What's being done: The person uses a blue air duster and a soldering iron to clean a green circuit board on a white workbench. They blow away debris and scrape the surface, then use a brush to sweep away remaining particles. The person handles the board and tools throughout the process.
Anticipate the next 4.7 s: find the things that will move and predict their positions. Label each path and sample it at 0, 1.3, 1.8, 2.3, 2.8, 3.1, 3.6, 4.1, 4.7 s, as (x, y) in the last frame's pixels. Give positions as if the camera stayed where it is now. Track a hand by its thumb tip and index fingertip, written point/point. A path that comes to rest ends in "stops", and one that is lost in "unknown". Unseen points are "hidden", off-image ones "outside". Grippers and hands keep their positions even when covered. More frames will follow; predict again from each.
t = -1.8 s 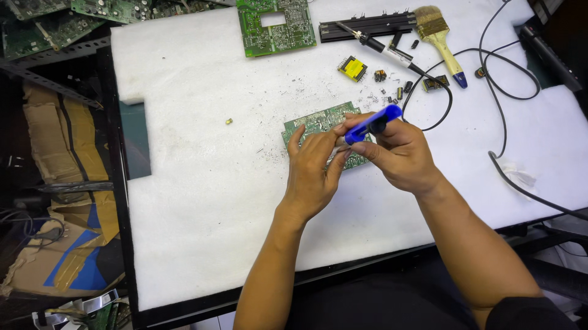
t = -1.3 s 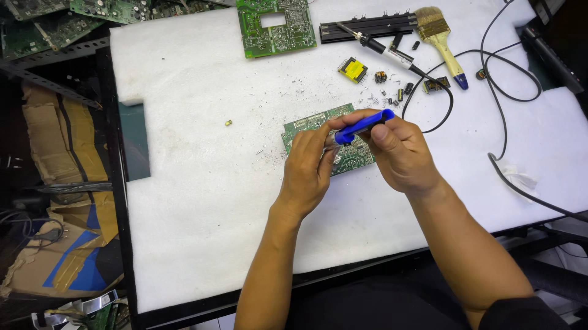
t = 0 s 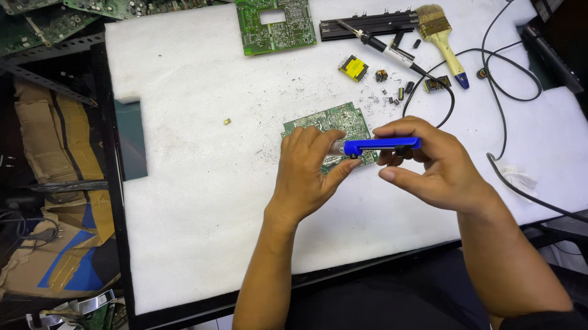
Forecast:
blue and silver desoldering pump: (342, 148) (365, 168) (358, 171) (376, 177) (379, 180) (380, 170) (381, 169) (222, 133) (235, 143)
left hand: (360, 164)/(344, 134) (370, 169)/(355, 167) (385, 189)/(355, 166) (396, 187)/(373, 169) (381, 157)/(366, 181) (399, 178)/(373, 166) (402, 176)/(373, 167) (196, 129)/(224, 129) (226, 136)/(222, 126)
right hand: (382, 171)/(380, 134) (400, 186)/(394, 170) (416, 193)/(403, 164) (411, 190)/(417, 184) (414, 189)/(426, 179) (428, 184)/(414, 162) (417, 180)/(427, 169) (473, 129)/(471, 119) (430, 147)/(427, 136)

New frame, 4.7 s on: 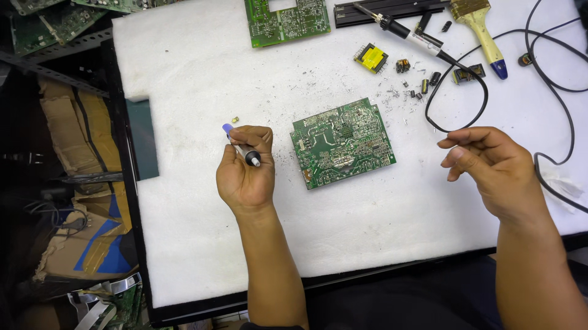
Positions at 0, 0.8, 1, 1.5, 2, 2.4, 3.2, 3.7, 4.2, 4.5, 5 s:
blue and silver desoldering pump: (241, 146) (232, 119) (234, 118) (232, 119) (234, 123) (238, 124) (235, 124) (235, 125) (229, 131) (218, 136) (221, 144)
black and white soldering iron: (410, 36) (410, 36) (410, 36) (412, 36) (403, 132) (376, 146) (368, 143) (369, 142) (366, 143) (372, 149) (379, 157)
left hand: (232, 137)/(227, 128) (224, 121)/(227, 105) (221, 120)/(230, 101) (223, 119)/(227, 101) (223, 123)/(225, 109) (226, 122)/(228, 110) (224, 123)/(227, 111) (220, 126)/(227, 112) (204, 133)/(224, 122) (199, 134)/(215, 126) (183, 139)/(224, 147)
right hand: (453, 152)/(451, 139) (489, 71)/(486, 63) (461, 79)/(458, 75) (412, 44)/(412, 27) (401, 142)/(408, 131) (376, 157)/(380, 145) (371, 151)/(374, 143) (372, 148)/(373, 144) (370, 145)/(372, 146) (375, 154)/(377, 151) (380, 163)/(383, 157)

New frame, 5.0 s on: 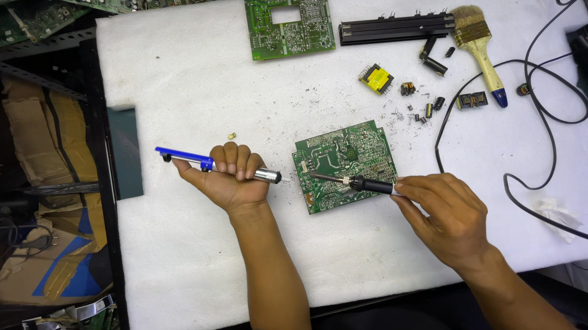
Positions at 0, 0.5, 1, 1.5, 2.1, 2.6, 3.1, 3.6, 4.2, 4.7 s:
blue and silver desoldering pump: (219, 166) (211, 140) (270, 144) (286, 142) (312, 139) (249, 127) (257, 140) (259, 145) (283, 139) (294, 139)
black and white soldering iron: (395, 189) (411, 75) (381, 103) (335, 133) (424, 104) (418, 115) (418, 124) (419, 124) (428, 126) (434, 121)
left hand: (176, 160)/(222, 170) (201, 140)/(200, 117) (291, 126)/(294, 119) (310, 124)/(311, 124) (328, 126)/(341, 125) (238, 128)/(241, 111) (203, 151)/(253, 133) (199, 154)/(252, 150) (249, 131)/(273, 127) (345, 157)/(309, 119)
right hand: (392, 193)/(398, 188) (419, 93)/(422, 77) (383, 127)/(386, 118) (341, 184)/(340, 179) (458, 102)/(431, 96) (418, 114)/(413, 107) (429, 116)/(410, 122) (432, 116)/(413, 122) (438, 113)/(418, 127) (445, 111)/(425, 120)

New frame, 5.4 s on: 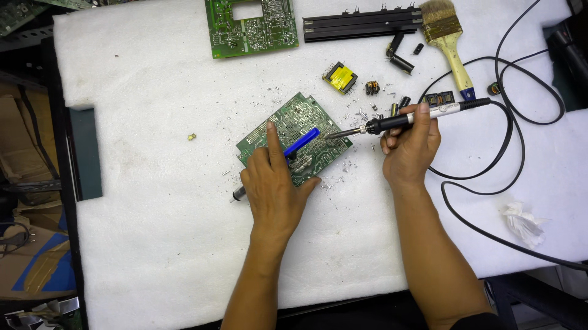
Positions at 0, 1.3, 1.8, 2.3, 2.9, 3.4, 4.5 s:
blue and silver desoldering pump: (277, 163) (231, 145) (237, 142) (238, 141) (239, 141) (245, 139) (185, 161)
black and white soldering iron: (410, 118) (380, 128) (380, 131) (374, 143) (369, 148) (371, 146) (382, 135)
left hand: (313, 184)/(265, 121) (196, 146)/(225, 125) (205, 142)/(234, 122) (206, 142)/(235, 122) (224, 139)/(236, 120) (236, 138)/(240, 117) (124, 172)/(187, 173)
right hand: (426, 104)/(403, 113) (390, 117)/(374, 123) (379, 123)/(374, 128) (372, 133)/(370, 137) (365, 139)/(363, 142) (368, 139)/(364, 142) (388, 125)/(376, 130)

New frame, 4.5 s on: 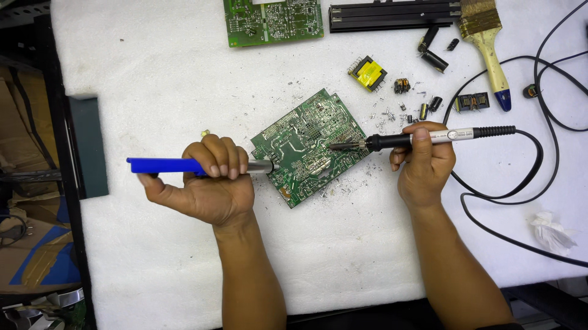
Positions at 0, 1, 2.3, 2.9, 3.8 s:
blue and silver desoldering pump: (208, 166) (258, 143) (271, 142) (350, 155) (197, 160)
black and white soldering iron: (414, 138) (413, 149) (408, 156) (447, 134) (411, 139)
left hand: (142, 178)/(210, 180) (231, 145)/(257, 124) (255, 145)/(271, 122) (367, 162)/(363, 133) (161, 154)/(167, 125)
right hand: (422, 129)/(408, 133) (411, 139)/(400, 143) (405, 148)/(395, 151) (460, 125)/(443, 129) (421, 129)/(406, 135)

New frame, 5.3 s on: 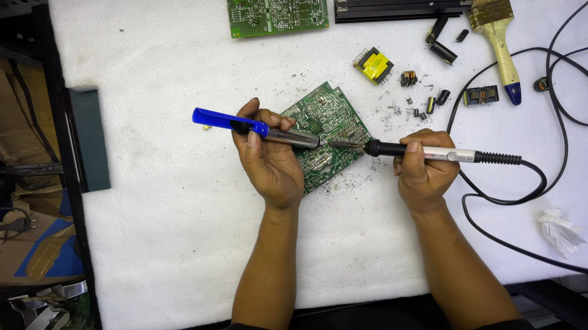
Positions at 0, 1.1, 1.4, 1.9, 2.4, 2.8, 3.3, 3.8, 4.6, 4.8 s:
blue and silver desoldering pump: (267, 133) (287, 143) (203, 161) (202, 149) (248, 133) (251, 133) (262, 131) (266, 133) (276, 135) (315, 141)
black and white soldering iron: (416, 151) (434, 135) (424, 134) (428, 127) (420, 129) (418, 133) (416, 142) (415, 149) (420, 143) (452, 130)
left hand: (253, 133)/(253, 103) (297, 144)/(287, 110) (134, 181)/(211, 169) (167, 147)/(169, 108) (215, 133)/(235, 102) (220, 132)/(240, 102) (243, 133)/(250, 102) (251, 133)/(255, 102) (265, 138)/(266, 104) (330, 142)/(316, 106)
right hand: (414, 139)/(404, 145) (443, 123)/(428, 130) (433, 119)/(416, 129) (437, 114)/(420, 120) (426, 117)/(411, 123) (422, 120)/(407, 128) (416, 131)/(406, 138) (413, 139)/(404, 142) (419, 134)/(409, 140) (463, 119)/(447, 124)

